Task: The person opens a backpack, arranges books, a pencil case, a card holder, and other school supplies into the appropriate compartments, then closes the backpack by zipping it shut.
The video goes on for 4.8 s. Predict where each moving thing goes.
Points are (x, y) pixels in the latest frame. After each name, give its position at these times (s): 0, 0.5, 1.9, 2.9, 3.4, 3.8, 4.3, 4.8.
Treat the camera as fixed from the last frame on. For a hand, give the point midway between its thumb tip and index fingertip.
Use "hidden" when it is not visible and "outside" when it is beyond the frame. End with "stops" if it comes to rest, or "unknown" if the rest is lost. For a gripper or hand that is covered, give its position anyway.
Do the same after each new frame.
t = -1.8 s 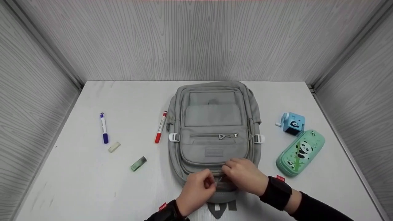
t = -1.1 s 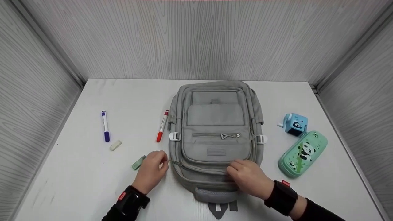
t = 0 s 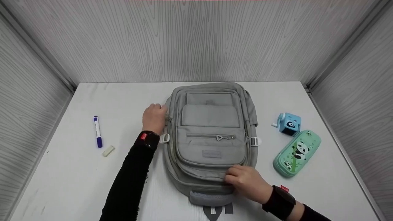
green panda pencil case: (297, 153) (297, 153) (302, 151) (287, 168) (224, 151) (214, 141) (217, 141) (217, 141)
left hand: (159, 109) (182, 134) (193, 126) (194, 122) (194, 125) stops
right hand: (226, 176) (224, 162) (277, 156) (281, 181) (226, 162) (216, 139) (231, 158) (292, 119)

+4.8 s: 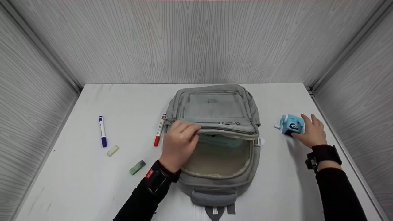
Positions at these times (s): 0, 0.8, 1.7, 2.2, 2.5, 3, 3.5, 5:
blue panda pencil sharpener: (292, 125) (292, 129) (238, 163) (213, 151) (214, 144) (221, 141) hidden hidden
left hand: (196, 127) (195, 126) (196, 126) (196, 127) (196, 128) (196, 130) (196, 142) (167, 123)
right hand: (294, 121) (292, 130) (238, 163) (210, 152) (211, 142) (220, 134) (228, 163) (223, 166)

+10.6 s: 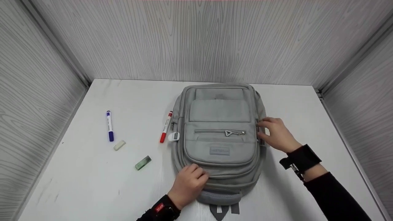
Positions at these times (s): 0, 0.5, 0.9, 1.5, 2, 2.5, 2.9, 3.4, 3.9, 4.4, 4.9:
left hand: (204, 171) (205, 171) (203, 171) (203, 170) (205, 169) (206, 170) (202, 169) (238, 182) (239, 185) (232, 186) (198, 179)
right hand: (256, 125) (256, 127) (259, 138) (250, 170) (245, 172) (245, 178) (241, 174) (254, 151) (246, 155) (251, 154) (258, 151)

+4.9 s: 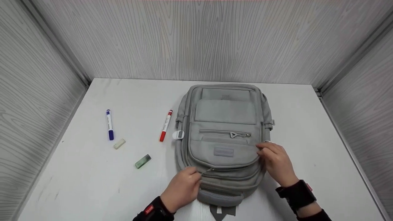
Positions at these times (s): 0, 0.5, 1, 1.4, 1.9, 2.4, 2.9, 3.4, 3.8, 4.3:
green eraser: (143, 161) (143, 161) (143, 161) (143, 161) (143, 161) (143, 161) (142, 161) (185, 140) (198, 135) (206, 133)
left hand: (198, 177) (181, 167) (177, 156) (173, 131) (176, 115) (146, 138) (136, 165) (179, 143) (188, 139) (200, 137)
right hand: (257, 150) (250, 154) (245, 157) (246, 157) (247, 157) (250, 147) (257, 128) (259, 122) stops

